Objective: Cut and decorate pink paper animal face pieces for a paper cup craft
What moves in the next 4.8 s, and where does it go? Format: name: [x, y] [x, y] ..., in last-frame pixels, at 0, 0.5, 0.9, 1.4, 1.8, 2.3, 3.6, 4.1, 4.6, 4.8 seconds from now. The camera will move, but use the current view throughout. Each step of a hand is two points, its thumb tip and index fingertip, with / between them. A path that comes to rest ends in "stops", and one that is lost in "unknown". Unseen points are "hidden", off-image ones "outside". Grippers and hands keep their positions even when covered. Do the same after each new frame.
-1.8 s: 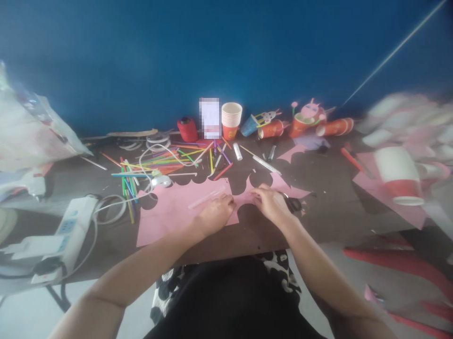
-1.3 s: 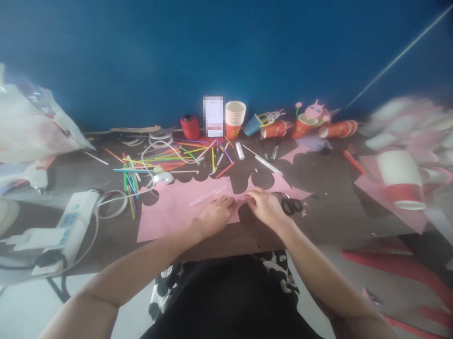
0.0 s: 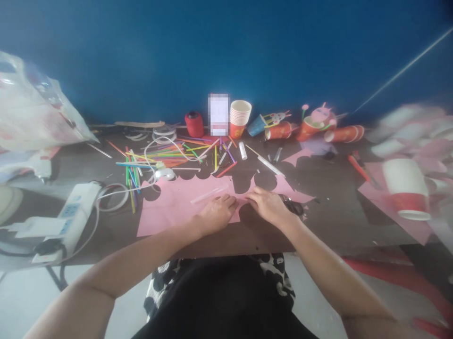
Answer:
black and silver marker pen: [278, 153] [278, 153] [278, 153] [278, 153] [277, 155] [279, 165] [280, 174] [266, 180] [264, 179] [263, 179]
black marker cap: hidden hidden hidden hidden hidden [266, 178] [254, 225] [250, 216] stops
small pink paper face cutout: [241, 199] [241, 198] [242, 198] [252, 193] [248, 191] stops
left hand: [232, 211]/[240, 204] [233, 211]/[241, 203] [234, 210]/[242, 204] [239, 203]/[242, 202] [240, 202]/[241, 203] [241, 198]/[243, 195] [252, 222]/[247, 220] [245, 217]/[245, 211] stops
right hand: [249, 199]/[245, 199] [248, 199]/[245, 200] [251, 199]/[246, 197] [262, 192]/[259, 190] [283, 155]/[275, 149] [281, 165]/[279, 165] [275, 173]/[273, 176] [259, 182]/[260, 181] stops

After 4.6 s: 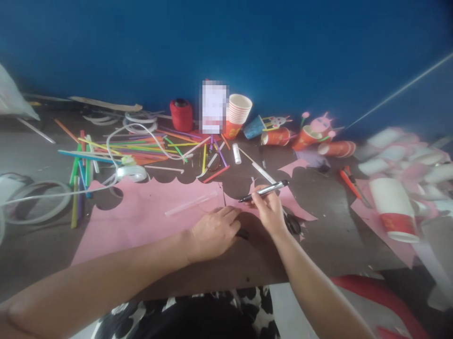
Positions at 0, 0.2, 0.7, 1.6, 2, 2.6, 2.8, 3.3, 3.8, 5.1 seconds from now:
black and silver marker pen: [265, 191] [263, 192] [265, 193] [261, 189] [264, 191] [266, 194] [266, 195] [264, 199] [266, 200] [259, 198]
right hand: [253, 193]/[254, 192] [252, 194]/[253, 193] [253, 195]/[253, 193] [250, 192]/[250, 191] [252, 194]/[252, 192] [253, 198]/[253, 195] [252, 199]/[253, 197] [251, 200]/[251, 200] [252, 202]/[252, 201] [248, 203]/[248, 202]

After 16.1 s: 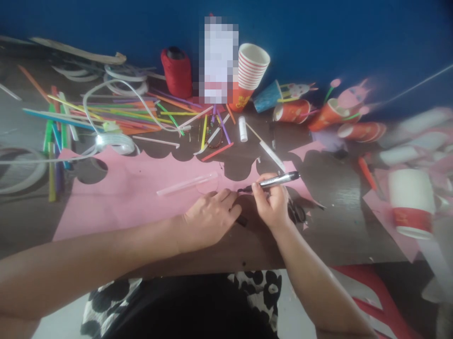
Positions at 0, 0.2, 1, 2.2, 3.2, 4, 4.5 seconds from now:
black and silver marker pen: [270, 183] [273, 182] [291, 174] [288, 174] [286, 182] [296, 183] [284, 184]
black marker cap: [242, 220] [242, 220] [239, 216] [246, 232] [251, 226] stops
left hand: [232, 217]/[232, 212] [232, 217]/[233, 212] [233, 217]/[235, 207] [238, 232]/[245, 215] [247, 226]/[249, 207] stops
right hand: [256, 185]/[256, 186] [256, 185]/[257, 186] [274, 174]/[273, 173] [274, 172]/[271, 175] [267, 182]/[266, 181] [276, 182]/[274, 181] [267, 186]/[267, 186]

